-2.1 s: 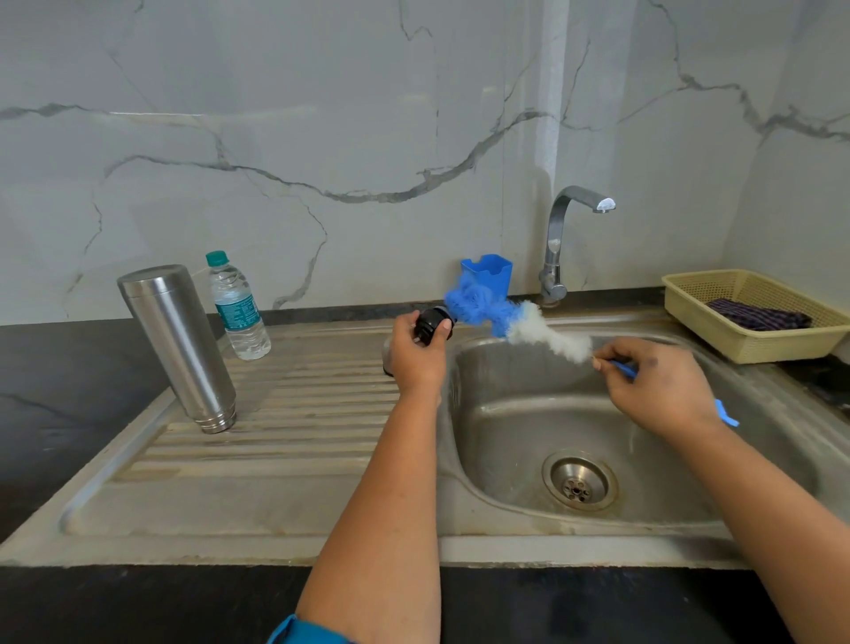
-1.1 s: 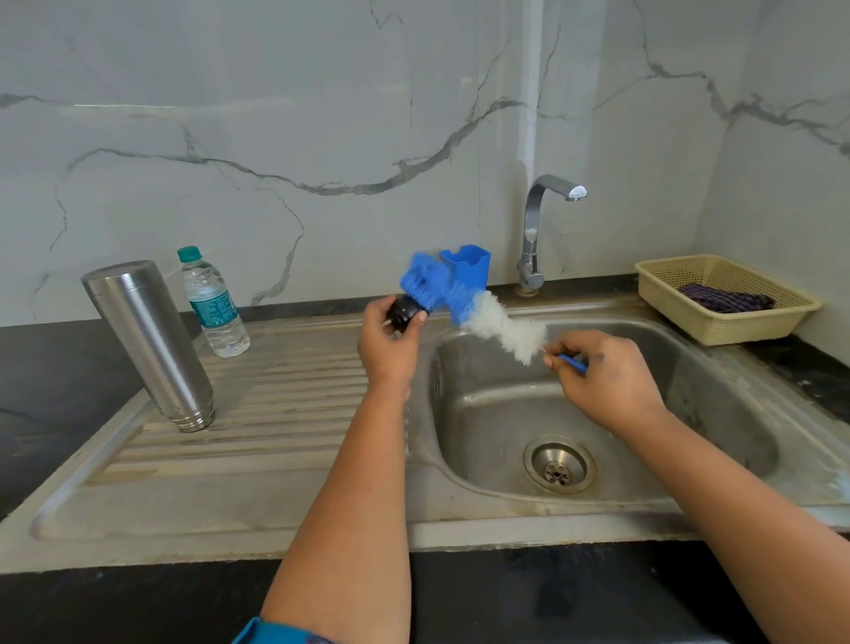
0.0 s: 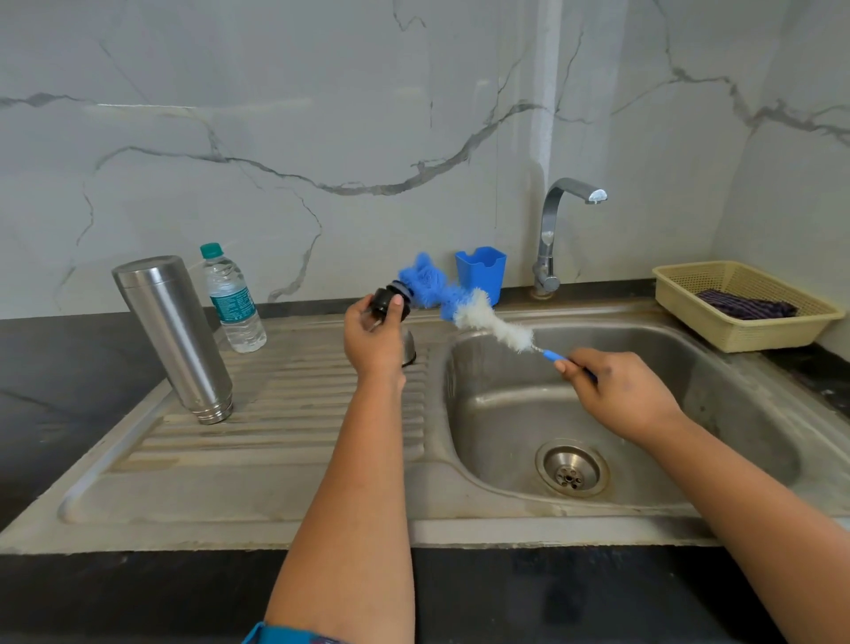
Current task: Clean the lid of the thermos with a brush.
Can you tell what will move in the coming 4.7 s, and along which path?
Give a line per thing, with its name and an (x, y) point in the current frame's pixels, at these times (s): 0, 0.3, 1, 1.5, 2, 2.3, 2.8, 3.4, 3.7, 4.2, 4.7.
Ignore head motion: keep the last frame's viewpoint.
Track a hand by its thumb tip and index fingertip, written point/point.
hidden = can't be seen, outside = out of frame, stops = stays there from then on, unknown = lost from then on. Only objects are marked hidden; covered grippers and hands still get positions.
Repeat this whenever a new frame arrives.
blue and white bottle brush: (510, 333) (498, 324) (507, 337) (536, 312) (521, 339) (522, 336) (539, 342) (522, 352) (543, 323) (540, 329) (540, 330)
black thermos stopper lid: (390, 300) (408, 307) (399, 308) (407, 315) (421, 316) (434, 318) (418, 321) (405, 327) (463, 315) (475, 338) (476, 327)
left hand: (403, 300)/(386, 297) (412, 302)/(401, 298) (391, 304)/(400, 297) (424, 319)/(397, 301) (434, 329)/(410, 301) (455, 332)/(426, 304) (444, 329)/(419, 316) (440, 327)/(413, 317) (496, 305)/(468, 314) (475, 306)/(475, 317) (479, 313)/(478, 306)
right hand: (561, 362)/(574, 382) (554, 357)/(563, 373) (558, 362)/(561, 382) (588, 350)/(586, 351) (574, 373)/(563, 359) (577, 369)/(564, 352) (590, 373)/(578, 362) (573, 374)/(567, 370) (583, 356)/(577, 353) (574, 361)/(566, 362) (576, 361)/(568, 361)

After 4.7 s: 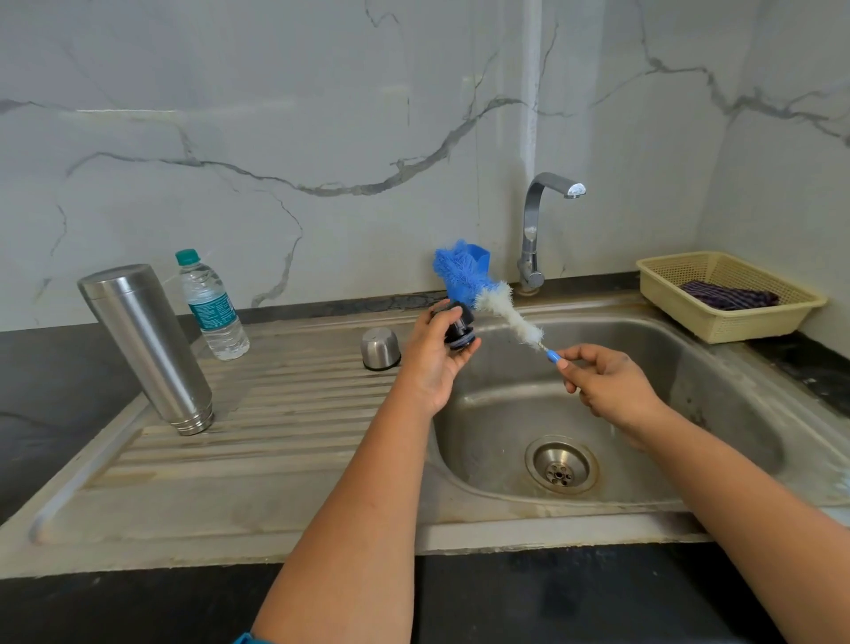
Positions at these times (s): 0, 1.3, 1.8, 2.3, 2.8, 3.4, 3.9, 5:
blue and white bottle brush: (522, 328) (521, 320) (519, 320) (520, 320) (525, 316) (512, 341) (494, 356) (510, 334)
black thermos stopper lid: (457, 327) (453, 326) (429, 313) (430, 313) (398, 316) (387, 319) (368, 315) (404, 320)
left hand: (459, 313)/(459, 306) (449, 296)/(447, 313) (437, 306)/(429, 295) (426, 296)/(427, 298) (418, 319)/(392, 302) (400, 334)/(378, 299) (394, 325)/(372, 296) (417, 338)/(404, 311)
right hand: (559, 358)/(551, 358) (561, 354)/(555, 350) (561, 356)/(553, 350) (561, 356)/(555, 348) (562, 351)/(558, 358) (563, 369)/(561, 364) (550, 377)/(550, 375) (559, 361)/(565, 362)

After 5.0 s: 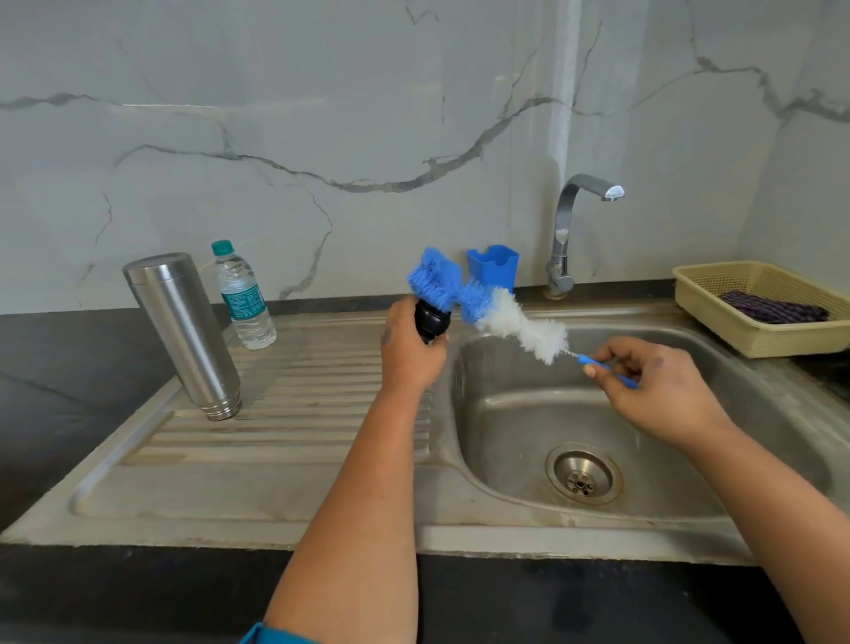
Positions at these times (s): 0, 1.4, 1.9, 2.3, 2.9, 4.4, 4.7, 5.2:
blue and white bottle brush: (539, 337) (467, 318) (454, 322) (458, 321) (535, 261) (548, 151) (619, 252) (550, 354)
black thermos stopper lid: (432, 319) (321, 361) (302, 391) (312, 390) stops
steel thermos cup lid: (401, 346) (401, 346) (401, 346) (401, 346) (401, 346) (443, 317) (456, 318) (442, 330)
left hand: (443, 337)/(431, 310) (336, 384)/(326, 349) (297, 409)/(318, 373) (302, 410)/(316, 364) (413, 316)/(391, 295) (449, 302)/(427, 316) (458, 307)/(456, 315) (441, 315)/(438, 326)
right hand: (589, 368)/(596, 369) (486, 349)/(482, 362) (474, 347)/(474, 362) (478, 347)/(477, 360) (573, 276)/(572, 270) (615, 128)/(604, 140) (685, 280)/(671, 274) (594, 383)/(582, 375)

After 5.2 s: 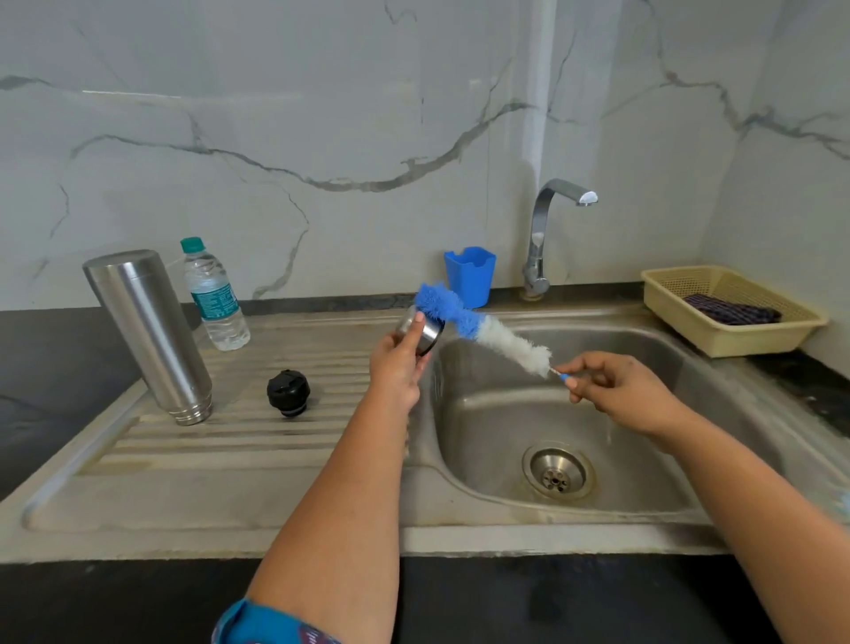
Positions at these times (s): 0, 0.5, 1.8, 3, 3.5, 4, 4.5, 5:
blue and white bottle brush: (527, 355) (510, 385) (522, 355) (514, 359) (517, 354) (538, 352) (525, 346) (539, 321)
steel thermos cup lid: (421, 331) (404, 314) (404, 323) (403, 314) (394, 314) (389, 306) (415, 321) (387, 313)
left hand: (420, 317)/(418, 327) (394, 299)/(396, 313) (408, 304)/(414, 316) (396, 297)/(401, 308) (372, 295)/(398, 305) (409, 317)/(387, 300) (439, 332)/(407, 306) (402, 309)/(389, 318)
right hand: (569, 382)/(558, 375) (559, 394)/(550, 391) (558, 382)/(551, 376) (551, 384)/(544, 379) (557, 382)/(550, 376) (577, 378)/(568, 370) (567, 376)/(557, 366) (576, 347)/(569, 338)

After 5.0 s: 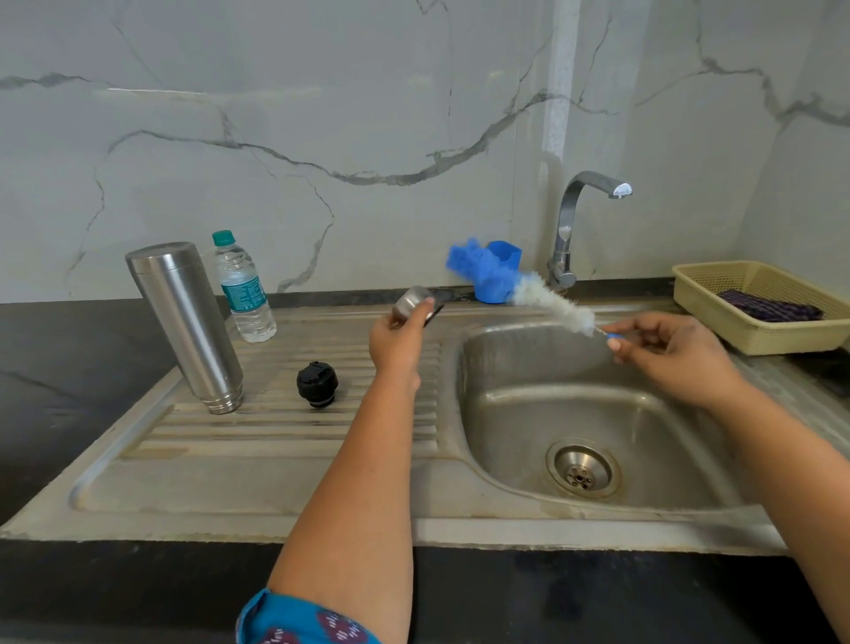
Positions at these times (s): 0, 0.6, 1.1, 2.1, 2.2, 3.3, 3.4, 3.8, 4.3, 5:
blue and white bottle brush: (571, 315) (536, 208) (515, 221) (532, 337) (531, 331) (519, 344) (513, 360) (518, 353) (515, 353) (528, 358)
steel thermos cup lid: (416, 305) (446, 304) (453, 307) (422, 316) (415, 311) (420, 285) (421, 284) (416, 313) (416, 320) (435, 299)
left hand: (430, 302)/(416, 311) (447, 299)/(457, 313) (456, 302)/(462, 313) (408, 296)/(427, 318) (401, 293)/(419, 315) (419, 289)/(428, 290) (418, 291)/(428, 287) (417, 292)/(425, 301) (420, 290)/(427, 303) (429, 300)/(430, 308)
right hand: (609, 342)/(602, 332) (577, 188)/(570, 193) (543, 190)/(539, 199) (571, 358)/(562, 348) (572, 351)/(563, 340) (546, 369)/(535, 378) (543, 380)/(526, 392) (549, 369)/(547, 378) (545, 372)/(538, 384) (552, 376)/(542, 391)

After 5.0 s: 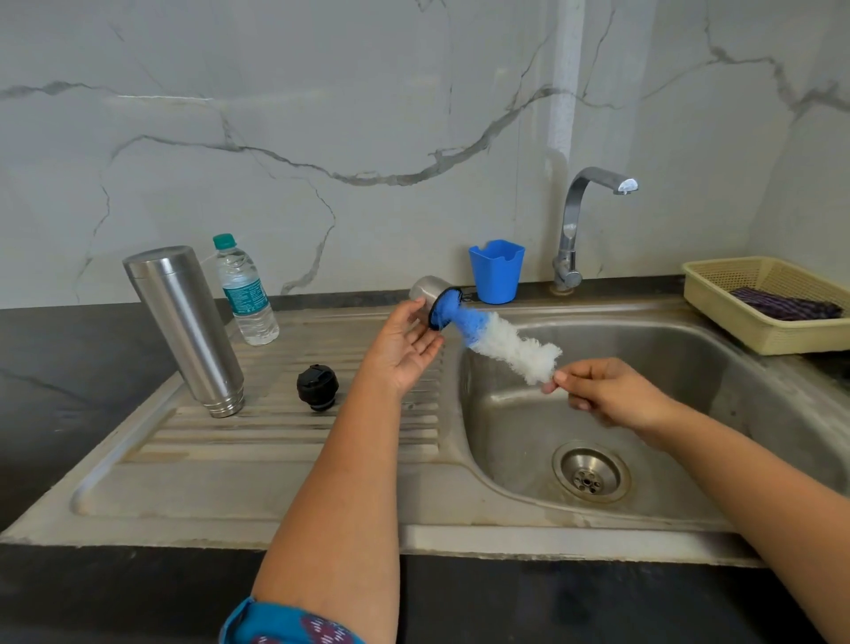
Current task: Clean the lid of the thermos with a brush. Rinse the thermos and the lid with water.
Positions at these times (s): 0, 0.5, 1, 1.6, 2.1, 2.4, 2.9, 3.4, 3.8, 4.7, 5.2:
blue and white bottle brush: (531, 360) (538, 359) (524, 370) (556, 342) (538, 354) (544, 354) (560, 271) (562, 191) (530, 183) (502, 219) (501, 199)
steel thermos cup lid: (436, 300) (437, 305) (425, 298) (401, 346) (407, 386) stops
left hand: (429, 302)/(431, 309) (443, 302)/(441, 311) (426, 298)/(426, 297) (423, 355)/(387, 331) (418, 404)/(396, 361) (421, 403)/(392, 352) (495, 312)/(465, 308) (522, 340)/(492, 324) (522, 343)/(493, 326) (519, 336)/(496, 314) (196, 317)/(136, 322)
right hand: (556, 378)/(545, 394) (566, 368)/(560, 385) (550, 385)/(535, 402) (577, 359)/(570, 367) (561, 365)/(557, 373) (564, 366)/(562, 378) (594, 275)/(590, 282) (604, 184)/(599, 187) (552, 149)/(555, 165) (517, 207)/(486, 191) (324, 292)/(312, 283)

